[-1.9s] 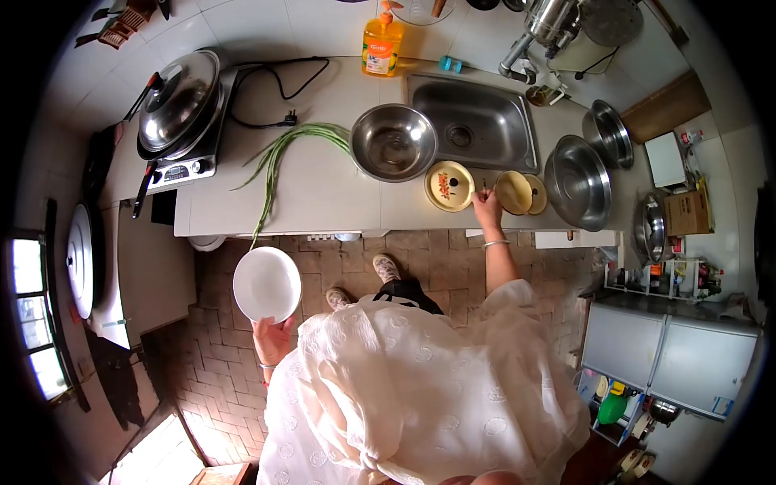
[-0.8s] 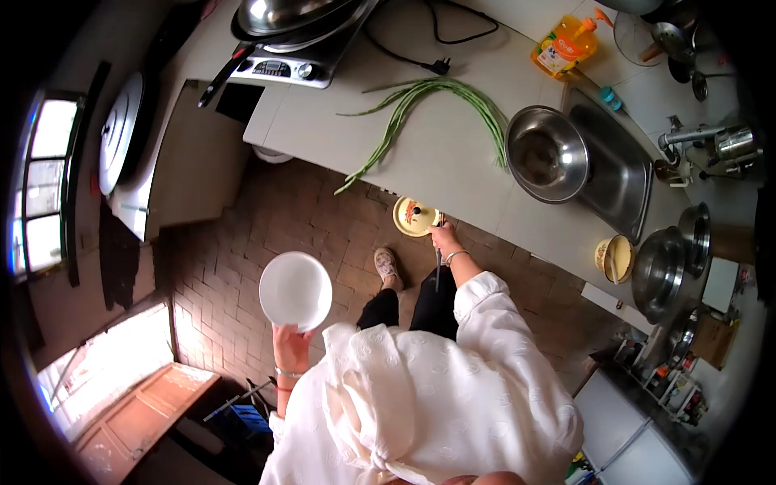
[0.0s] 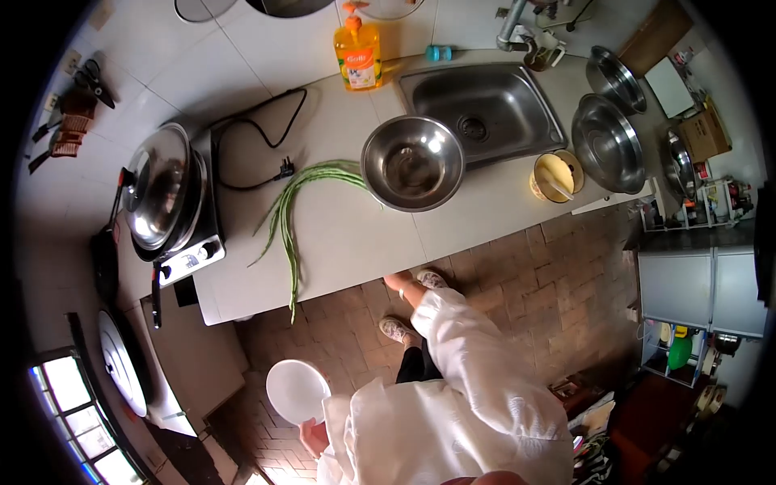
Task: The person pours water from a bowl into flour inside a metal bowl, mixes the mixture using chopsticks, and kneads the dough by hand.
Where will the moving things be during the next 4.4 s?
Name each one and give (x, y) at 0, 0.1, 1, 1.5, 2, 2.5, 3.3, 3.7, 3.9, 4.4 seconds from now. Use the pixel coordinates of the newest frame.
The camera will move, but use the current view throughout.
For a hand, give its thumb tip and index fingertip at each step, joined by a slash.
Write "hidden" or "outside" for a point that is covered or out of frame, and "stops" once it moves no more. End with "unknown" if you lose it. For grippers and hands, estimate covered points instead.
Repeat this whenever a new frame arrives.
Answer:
white bowl: (298, 392) (301, 373) (450, 247) (466, 233) (460, 239) (491, 225) (540, 202) (532, 215) (518, 224) (514, 219)
pair of black chopsticks: (415, 302) (416, 302) (572, 193) (599, 201) (587, 191) (578, 189) (623, 218) (601, 198) (583, 190) (590, 214)
white plastic spoon: (558, 186) (558, 186) (558, 186) (574, 179) (581, 182) (577, 179) (628, 176) (608, 181) (598, 181) (593, 179)
left hand: (311, 422)/(313, 409) (313, 407)/(312, 393) (448, 286)/(434, 258) (470, 268)/(450, 245) (460, 274)/(440, 248) (492, 260)/(473, 232) (532, 222)/(523, 198) (523, 237)/(515, 211) (510, 249)/(501, 221) (507, 245)/(497, 220)
right hand: (380, 265)/(384, 265) (403, 297)/(411, 300) (566, 188)/(573, 187) (575, 186)/(577, 184) (586, 184)/(585, 189) (573, 181)/(573, 184) (612, 187)/(609, 190) (593, 187)/(591, 191) (579, 182)/(578, 186) (578, 186)/(576, 190)

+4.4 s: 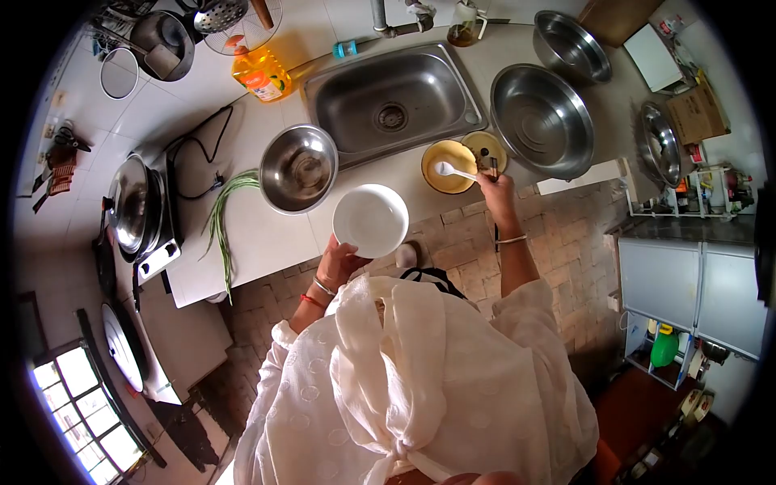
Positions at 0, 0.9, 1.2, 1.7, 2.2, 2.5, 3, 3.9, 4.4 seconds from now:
white bowl: (370, 221) (390, 205) (364, 222) (312, 253) (261, 298) (235, 322) (243, 317) (240, 316) (232, 336)
pair of black chopsticks: (496, 206) (492, 206) (489, 211) (499, 206) (406, 215) (310, 245) (306, 244) (442, 176) (230, 233)
yellow enamel seasoning pot: (449, 167) (449, 167) (449, 167) (452, 167) (371, 217) (271, 243) (242, 232) stops
small yellow enamel lid: (485, 153) (485, 153) (485, 153) (485, 153) (485, 153) (485, 153) (485, 153) (436, 178) (236, 237)
white plastic spoon: (456, 172) (440, 180) (459, 180) (204, 283) (204, 283) (204, 283) (204, 283) (204, 283) hidden
left hand: (352, 248)/(357, 221) (368, 232)/(376, 205) (345, 251)/(351, 228) (303, 284)/(304, 256) (263, 326)/(260, 302) (240, 347)/(237, 328) (247, 345)/(248, 328) (248, 343)/(246, 325) (241, 360)/(234, 343)
right hand: (478, 175)/(478, 179) (478, 190)/(479, 184) (477, 180)/(476, 188) (484, 164)/(487, 180) (391, 213)/(395, 215) (284, 234)/(287, 235) (297, 243)/(304, 247) (430, 175)/(440, 171) (232, 236)/(230, 229)

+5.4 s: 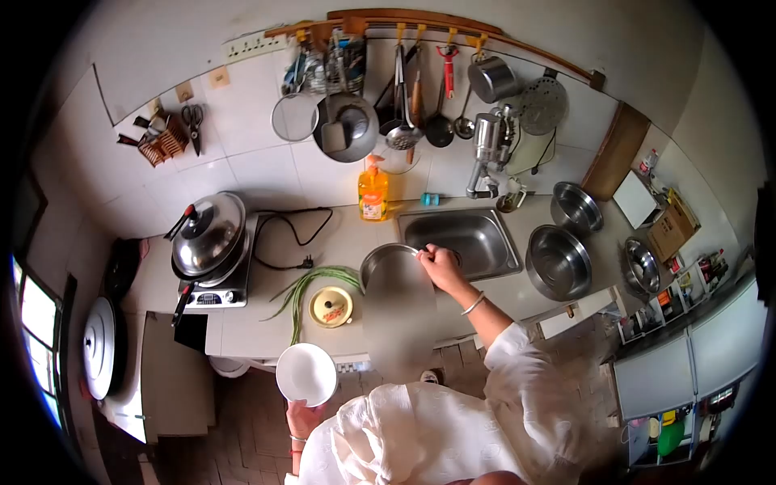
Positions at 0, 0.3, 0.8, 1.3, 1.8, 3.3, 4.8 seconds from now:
white bowl: (306, 375) (334, 352) (377, 347) (400, 341) (445, 351) (560, 302) (563, 285)
pair of black chopsticks: (427, 253) (471, 182) (524, 88) (576, 191) (603, 298) (618, 273) (615, 243)
stainless steel mug with handle: (492, 79) (492, 79) (490, 79) (527, 81) (593, 267) (597, 272) (590, 243)
left hand: (303, 401)/(299, 383) (331, 379)/(329, 363) (381, 373)/(382, 360) (400, 351)/(399, 343) (446, 363)/(440, 352) (571, 315)/(558, 312) (565, 300)/(552, 291)
right hand: (422, 251)/(427, 260) (524, 150)/(524, 161) (507, 82)/(512, 88) (553, 89)/(557, 99) (601, 284)/(601, 283) (609, 263)/(609, 263) (608, 243)/(613, 244)

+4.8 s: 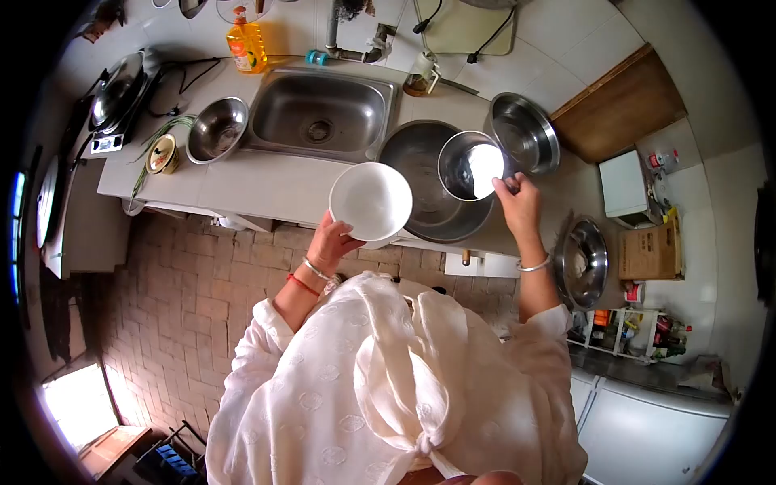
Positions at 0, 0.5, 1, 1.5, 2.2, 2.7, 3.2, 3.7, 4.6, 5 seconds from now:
white bowl: (370, 201) (401, 199) (389, 207) (373, 208) (376, 209) (387, 204) (362, 211) (282, 251) (293, 201) (418, 208)
pair of black chopsticks: (513, 188) (507, 208) (505, 218) (497, 196) (510, 190) (493, 210) (464, 215) (378, 212) (419, 180) (457, 239)
stainless steel mug with handle: (470, 166) (454, 166) (435, 160) (471, 175) (463, 169) (441, 168) (403, 156) (321, 170) (285, 171) (285, 171)
left hand: (349, 224)/(351, 203) (379, 221)/(384, 199) (369, 230)/(370, 208) (356, 234)/(353, 210) (362, 234)/(357, 212) (371, 229)/(369, 206) (346, 239)/(341, 216) (275, 281)/(269, 255) (276, 229)/(278, 203) (392, 228)/(400, 203)
right hand: (495, 179)/(509, 188) (473, 193)/(492, 197) (456, 209)/(476, 211) (485, 189)/(497, 193) (491, 181)/(501, 190) (459, 200)/(479, 200) (425, 202)/(449, 203) (346, 169)/(352, 176) (466, 172)/(432, 169) (456, 236)/(456, 232)

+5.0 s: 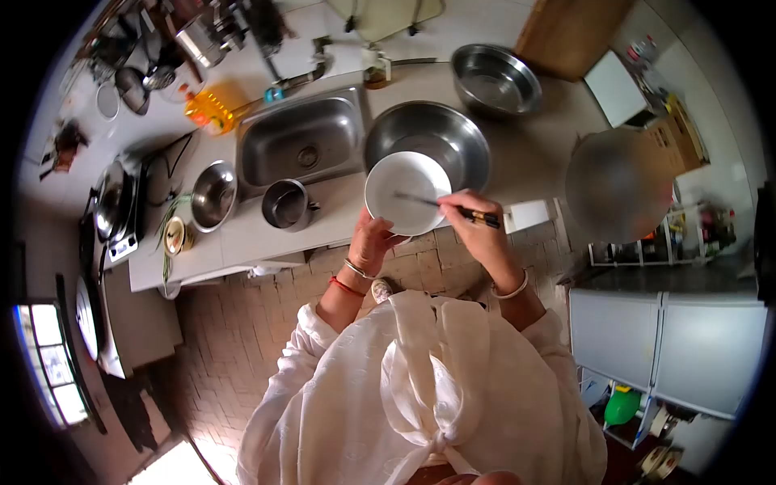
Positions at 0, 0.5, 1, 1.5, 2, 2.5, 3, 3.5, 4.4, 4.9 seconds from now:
white bowl: (407, 193) (537, 227) (581, 243) (604, 197) (610, 165) (613, 177) (616, 179) (623, 176) stops
pair of black chopsticks: (449, 209) (586, 249) (610, 267) (652, 233) (622, 199) (628, 193) (632, 197) (631, 204) (630, 198) (637, 206)
left hand: (388, 221)/(390, 194) (523, 245)/(523, 221) (573, 254)/(571, 239) (599, 203)/(593, 192) (607, 169)/(599, 156) (614, 186)/(604, 175) (619, 190)/(608, 178) (625, 186)/(615, 174) (628, 178)/(617, 169) (628, 180)/(619, 170)
right hand: (446, 206)/(445, 203) (587, 242)/(584, 242) (614, 264)/(612, 265) (656, 230)/(653, 228) (622, 197)/(620, 195) (629, 189)/(626, 190) (632, 198)/(631, 195) (631, 205)/(629, 202) (629, 196)/(627, 194) (634, 201)/(633, 198)

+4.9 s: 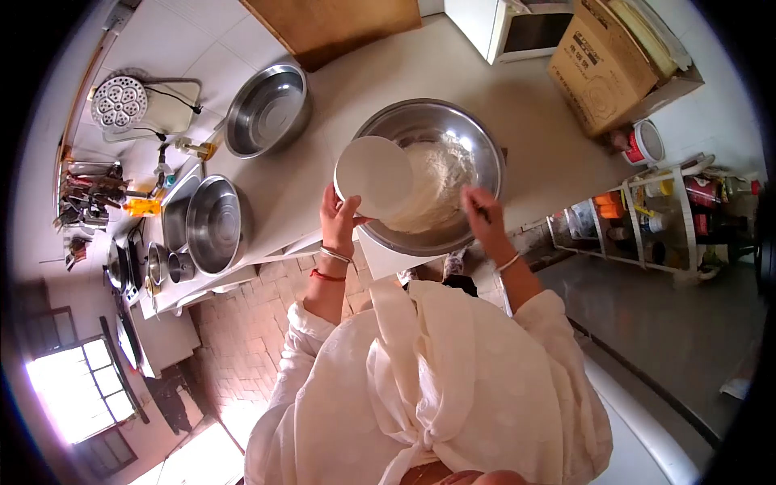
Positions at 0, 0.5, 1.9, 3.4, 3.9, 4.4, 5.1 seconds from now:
white bowl: (373, 177) (375, 172) (372, 173) (364, 197) (375, 202) (366, 172) (356, 146)
pair of black chopsticks: (477, 206) (466, 200) (440, 222) (491, 178) (470, 209) (479, 192) (446, 150)
left hand: (357, 196)/(352, 179) (357, 191)/(349, 173) (358, 193)/(339, 171) (345, 216)/(345, 201) (356, 218)/(345, 197) (351, 192)/(334, 173) (344, 164)/(329, 150)
right hand: (464, 200)/(463, 194) (457, 193)/(456, 185) (439, 224)/(437, 219) (485, 178)/(484, 172) (461, 207)/(461, 202) (467, 189)/(465, 183) (444, 150)/(438, 146)

